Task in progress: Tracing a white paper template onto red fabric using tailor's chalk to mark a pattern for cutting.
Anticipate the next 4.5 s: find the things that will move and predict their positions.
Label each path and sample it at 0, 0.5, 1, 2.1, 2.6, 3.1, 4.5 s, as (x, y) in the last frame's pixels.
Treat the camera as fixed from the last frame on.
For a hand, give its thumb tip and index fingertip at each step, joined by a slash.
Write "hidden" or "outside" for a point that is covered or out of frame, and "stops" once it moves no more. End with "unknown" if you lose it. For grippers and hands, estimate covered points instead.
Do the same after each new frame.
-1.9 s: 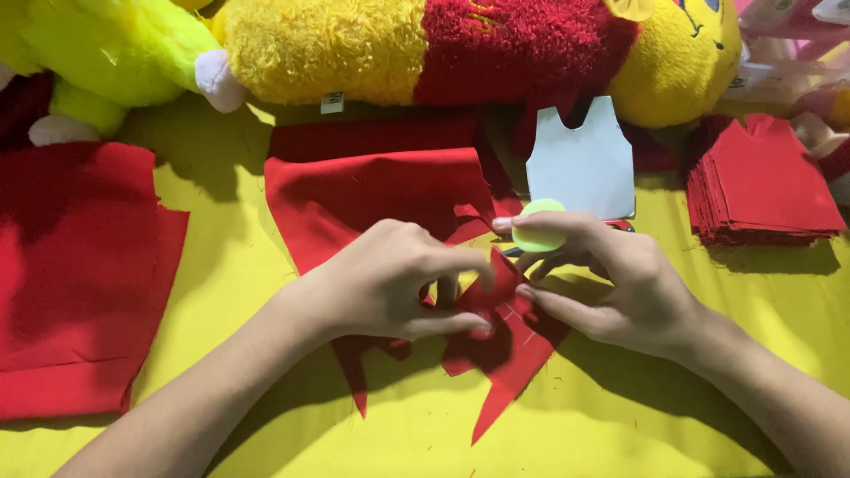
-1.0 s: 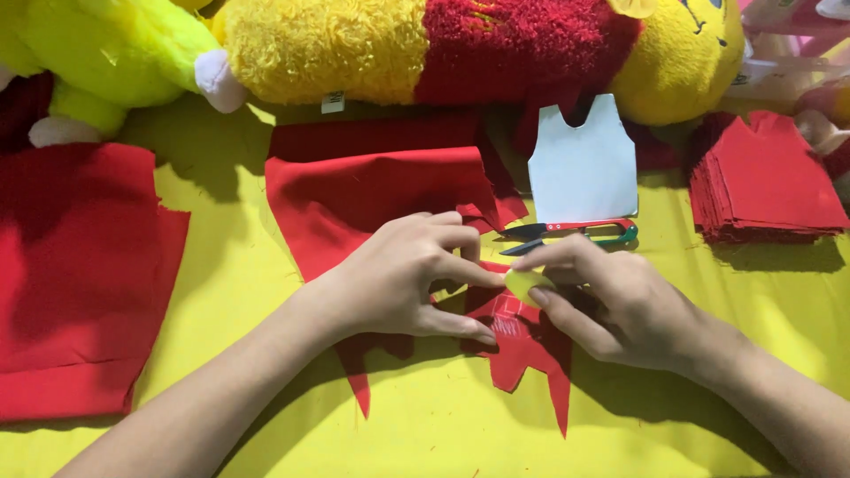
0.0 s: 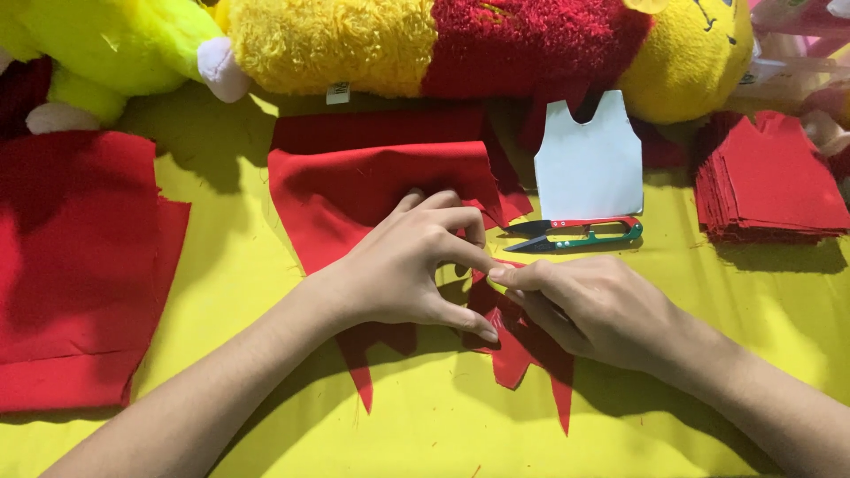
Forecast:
small red fabric scrap with chalk marks: (521, 332) (522, 325) (525, 319) (541, 329) (547, 329) (522, 320) (523, 322)
yellow-green tailor's chalk: (503, 279) (528, 282) (549, 245) (541, 238) (570, 235) (530, 293) (520, 281)
left hand: (493, 347)/(499, 285) (491, 347)/(501, 282) (494, 355)/(472, 284) (497, 370)/(491, 358) (506, 339)/(531, 302) (512, 357)/(516, 295) (510, 366)/(492, 288)
right hand: (521, 298)/(504, 279) (542, 290)/(523, 267) (535, 304)/(530, 251) (534, 279)/(522, 246) (583, 259)/(557, 250) (533, 306)/(542, 304) (523, 291)/(538, 290)

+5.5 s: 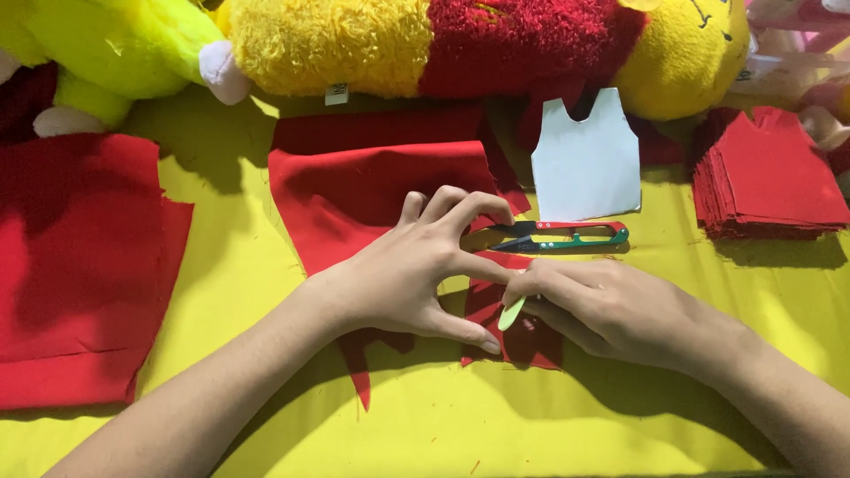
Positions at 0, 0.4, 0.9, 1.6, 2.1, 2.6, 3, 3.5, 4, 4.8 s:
small red fabric scrap with chalk marks: (523, 328) (523, 329) (523, 329) (516, 219) (520, 234) (526, 237) (516, 322) (511, 331) (511, 332) (510, 320)
yellow-green tailor's chalk: (511, 312) (509, 316) (509, 320) (613, 188) (586, 197) (586, 192) (563, 248) (530, 316) (508, 312) (520, 290)
left hand: (500, 353)/(522, 294) (498, 356)/(520, 296) (499, 354)/(515, 294) (510, 234)/(487, 243) (512, 274)/(496, 270) (518, 263)/(500, 152) (501, 265)/(495, 225) (500, 353)/(520, 288) (499, 365)/(504, 289) (500, 368)/(480, 289)
right hand: (528, 311)/(514, 305) (523, 313)/(514, 306) (524, 320)/(511, 308) (623, 190)/(608, 185) (550, 253)/(582, 191) (562, 249)/(584, 179) (564, 279)/(554, 230) (526, 332)/(519, 309) (530, 322)/(505, 303) (530, 296)/(521, 277)

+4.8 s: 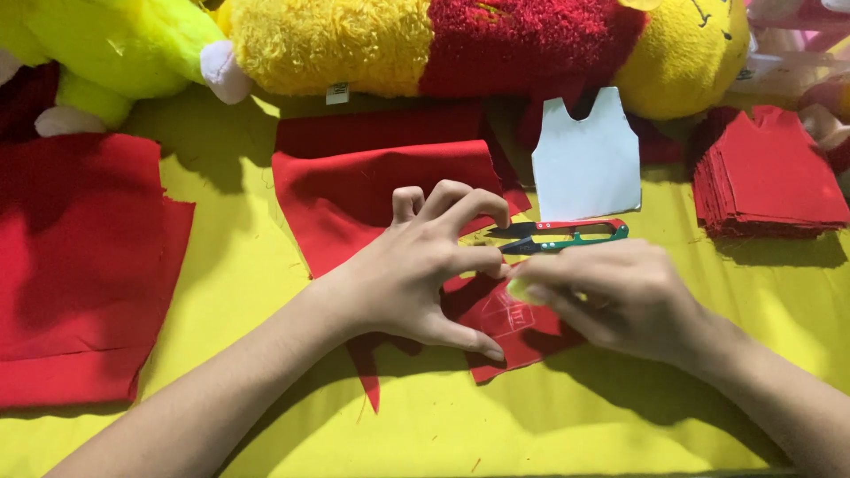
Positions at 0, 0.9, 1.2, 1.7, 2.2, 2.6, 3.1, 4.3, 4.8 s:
small red fabric scrap with chalk marks: (511, 320) (522, 313) (519, 314) (516, 314) (516, 313) (525, 306) (510, 315) stops
yellow-green tailor's chalk: (521, 289) (535, 289) (530, 290) (528, 292) (525, 287) (592, 217) (554, 264) (535, 313) (534, 315)
left hand: (501, 367)/(481, 289) (544, 359)/(509, 275) (549, 364)/(505, 279) (545, 363)/(500, 284) (546, 362)/(503, 277) (530, 365)/(525, 264) (485, 354)/(517, 287) (522, 361)/(526, 267) (518, 359)/(521, 276)
right hand: (531, 296)/(522, 277) (533, 290)/(538, 287) (531, 292)/(536, 289) (526, 299)/(526, 294) (524, 287)/(530, 283) (605, 209)/(587, 198) (547, 298)/(554, 288) (537, 316)/(522, 303) (537, 318)/(519, 308)

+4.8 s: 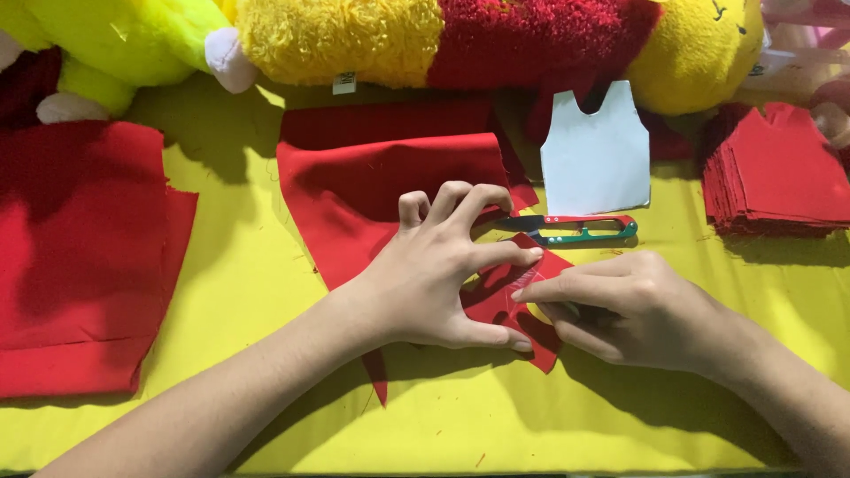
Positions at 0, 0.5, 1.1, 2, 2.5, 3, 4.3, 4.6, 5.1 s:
small red fabric scrap with chalk marks: (518, 305) (526, 305) (522, 299) (518, 299) (514, 300) (514, 303) (534, 297) (527, 298) (535, 314)
yellow-green tailor's chalk: (539, 309) (557, 273) (541, 310) (565, 293) (569, 288) (560, 295) (580, 251) (588, 252) (596, 239)
left hand: (523, 354)/(526, 270) (524, 358)/(528, 266) (539, 362)/(523, 263) (550, 362)/(491, 269) (521, 333)/(512, 268) (523, 340)/(556, 261) (557, 339)/(544, 243) (542, 328)/(514, 266) (545, 368)/(528, 272)
right hand: (542, 313)/(524, 302) (553, 269)/(552, 237) (540, 318)/(543, 305) (550, 281)/(557, 282) (552, 274)/(559, 277) (545, 282)/(552, 282) (575, 233)/(577, 230) (583, 236)/(582, 228) (595, 216)/(592, 214)

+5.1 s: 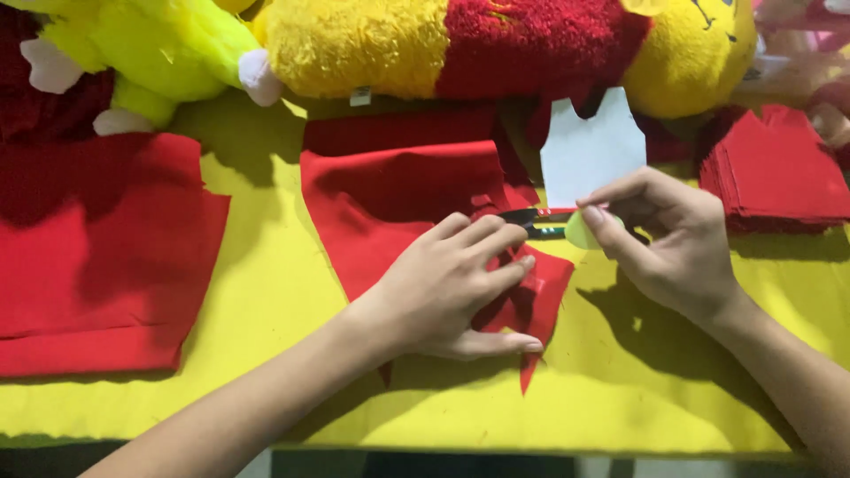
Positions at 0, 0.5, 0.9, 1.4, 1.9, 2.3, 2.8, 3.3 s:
small red fabric scrap with chalk marks: (531, 300) (542, 317) (555, 323) (549, 318) (543, 201) (540, 193) (541, 196) (541, 207)
yellow-green tailor's chalk: (590, 230) (595, 206) (594, 207) (613, 170) hidden hidden hidden hidden
left hand: (540, 350)/(525, 262) (545, 355)/(559, 306) (599, 343)/(532, 257) (559, 276)/(539, 274) (515, 207)/(506, 156) (491, 199)/(511, 176) (518, 219)/(526, 165) (499, 193)/(504, 151)
right hand: (588, 208)/(585, 207) (603, 180)/(599, 180) (600, 184)/(598, 184) (625, 153)/(608, 147) (572, 201)/(566, 199) (579, 197)/(581, 230) (578, 199)/(579, 228) (579, 205)/(603, 245)

